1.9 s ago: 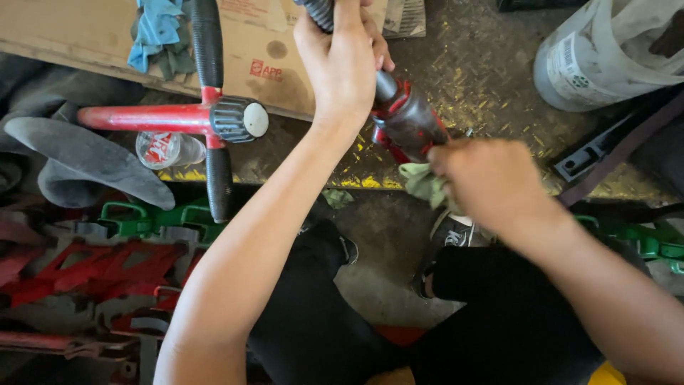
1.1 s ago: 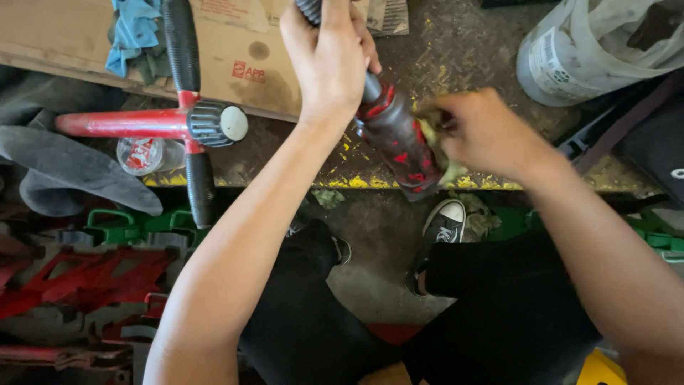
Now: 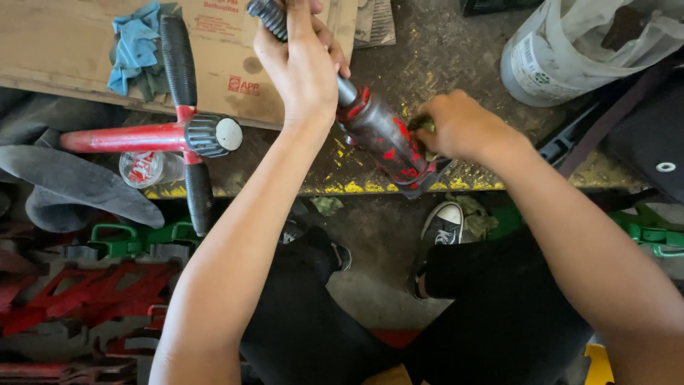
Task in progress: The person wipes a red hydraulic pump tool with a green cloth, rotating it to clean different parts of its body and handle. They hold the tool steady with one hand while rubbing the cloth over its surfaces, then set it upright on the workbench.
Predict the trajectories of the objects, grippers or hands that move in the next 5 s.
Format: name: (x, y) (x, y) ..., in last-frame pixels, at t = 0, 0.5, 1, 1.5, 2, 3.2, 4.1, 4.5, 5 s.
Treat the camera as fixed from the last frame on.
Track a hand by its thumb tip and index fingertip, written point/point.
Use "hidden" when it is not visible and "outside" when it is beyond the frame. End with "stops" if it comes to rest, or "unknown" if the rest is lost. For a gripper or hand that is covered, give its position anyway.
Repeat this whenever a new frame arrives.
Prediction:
red hydraulic bottle jack: (363, 112) (358, 112) (361, 117) (365, 111) (364, 109) (372, 104) (374, 102) (390, 104) (396, 105)
olive green cloth: (425, 130) (437, 128) (432, 139) (448, 131) (443, 128) (434, 99) (459, 117) (450, 131) (443, 162)
left hand: outside/(310, 18) outside/(304, 16) outside/(308, 18) outside/(303, 20) outside/(301, 20) outside/(298, 21) outside/(315, 18) outside/(364, 31) outside/(374, 35)
right hand: (419, 138)/(414, 120) (443, 123)/(432, 108) (421, 129)/(424, 127) (447, 150)/(449, 126) (446, 136)/(446, 112) (444, 106)/(436, 88) (460, 128)/(456, 103) (458, 153)/(456, 130) (463, 156)/(457, 153)

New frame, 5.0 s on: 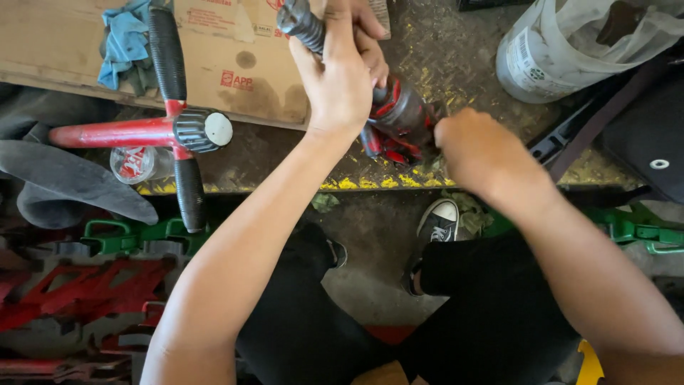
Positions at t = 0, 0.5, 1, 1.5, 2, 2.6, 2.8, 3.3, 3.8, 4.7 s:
red hydraulic bottle jack: (391, 104) (386, 103) (373, 105) (370, 104) (371, 102) (374, 103) (368, 100) (367, 97) (366, 97) (375, 104)
olive green cloth: (440, 160) (418, 180) (404, 186) (416, 95) (404, 88) (428, 60) (419, 97) (423, 116) (435, 123) (440, 108)
left hand: outside/(369, 32) outside/(350, 28) outside/(337, 29) outside/(332, 30) outside/(325, 33) outside/(336, 27) outside/(332, 29) outside/(319, 24) outside/(318, 25) outside/(332, 28)
right hand: (460, 155)/(455, 152) (435, 182)/(420, 170) (422, 182)/(413, 178) (427, 97)/(417, 71) (417, 104)/(395, 68) (434, 68)/(424, 45) (426, 110)/(400, 84) (412, 138)/(404, 116) (430, 148)/(419, 123) (446, 119)/(424, 99)

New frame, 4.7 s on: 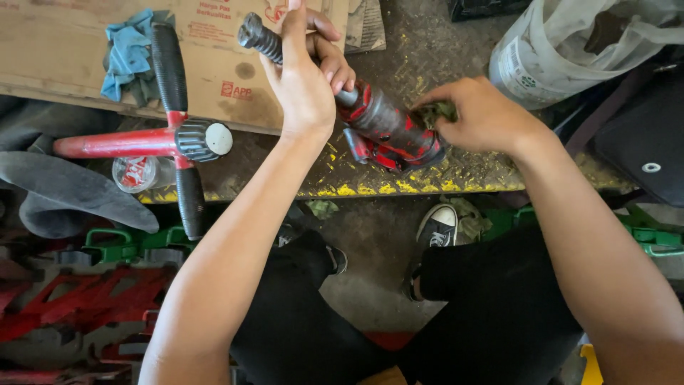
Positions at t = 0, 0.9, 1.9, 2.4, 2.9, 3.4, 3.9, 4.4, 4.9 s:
red hydraulic bottle jack: (368, 109) (362, 107) (351, 102) (362, 107) (362, 107) (355, 106) (357, 110) (353, 111) (346, 108)
olive green cloth: (433, 112) (398, 164) (368, 116) (390, 122) (379, 128) (385, 102) (374, 104) (372, 95) (367, 101)
left hand: (293, 5)/(324, 37) (295, 11)/(320, 36) (276, 7)/(303, 37) (300, 4)/(329, 39) (300, 5)/(329, 40) (293, 9)/(323, 43) (314, 8)/(341, 44) (301, 7)/(328, 43) (286, 9)/(314, 41)
right hand: (439, 122)/(417, 104) (403, 178)/(395, 165) (372, 127)/(367, 70) (399, 139)/(379, 69) (341, 147)/(377, 67) (389, 86)/(387, 60) (380, 105)/(379, 60) (378, 104)/(367, 75) (363, 122)/(373, 88)

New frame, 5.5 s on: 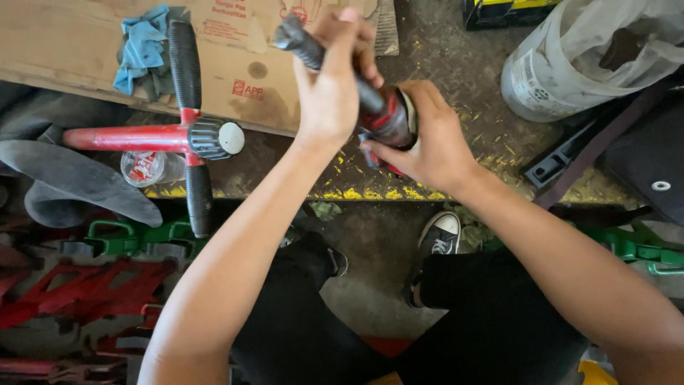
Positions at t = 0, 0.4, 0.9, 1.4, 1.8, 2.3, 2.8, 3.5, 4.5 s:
red hydraulic bottle jack: (383, 111) (379, 111) (420, 99) (449, 89) (405, 115) (402, 130) (398, 116) (390, 133) (433, 114)
olive green cloth: (409, 111) (425, 101) (445, 88) hidden hidden hidden hidden (372, 111) (372, 111)
left hand: (351, 15)/(364, 38) (379, 73)/(276, 6) (403, 106)/(335, 39) (415, 115)/(365, 34) (439, 130)/(412, 44) (408, 73)/(398, 65) (421, 77)/(394, 79) (419, 178)/(409, 124) (468, 321)/(474, 309)
right hand: (368, 151)/(395, 94) (375, 145)/(396, 98) (396, 138)/(421, 93) (419, 134)/(444, 78) (394, 164)/(403, 113) (388, 173)/(408, 146) (397, 177)/(407, 140) (376, 145)/(420, 59) (398, 149)/(418, 106)

